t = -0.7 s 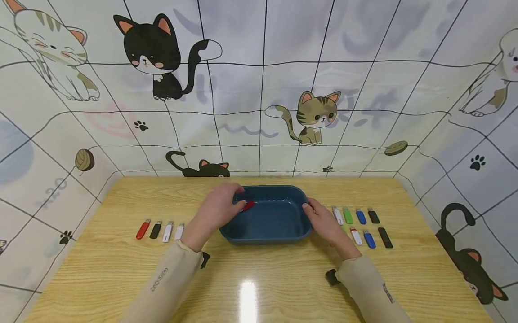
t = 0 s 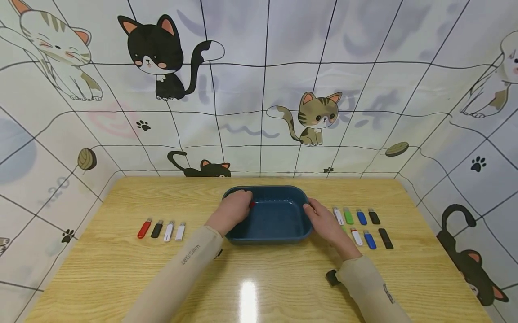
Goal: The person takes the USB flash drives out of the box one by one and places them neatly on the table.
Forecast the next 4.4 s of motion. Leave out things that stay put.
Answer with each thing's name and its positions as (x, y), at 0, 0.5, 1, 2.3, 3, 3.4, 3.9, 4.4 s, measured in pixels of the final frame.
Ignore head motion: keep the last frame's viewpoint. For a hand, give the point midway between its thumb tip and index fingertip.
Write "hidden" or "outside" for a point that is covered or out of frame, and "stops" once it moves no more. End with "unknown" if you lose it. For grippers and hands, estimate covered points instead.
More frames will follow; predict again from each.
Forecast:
red USB flash drive: (252, 205) hidden hidden hidden (253, 205) (247, 205) (239, 203) (214, 201)
left hand: (252, 206) (259, 212) (256, 206) (253, 209) (253, 209) (250, 208) (243, 205) (220, 202)

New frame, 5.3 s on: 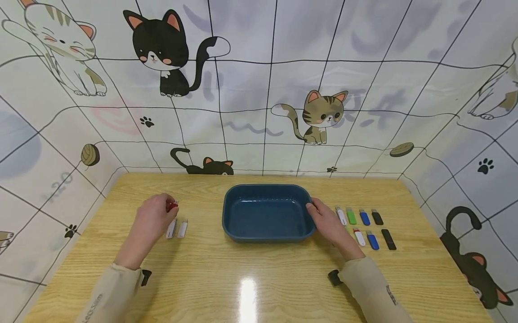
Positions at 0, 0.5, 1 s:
red USB flash drive: (172, 205) (152, 207) (135, 215)
left hand: (177, 207) (157, 209) (140, 219)

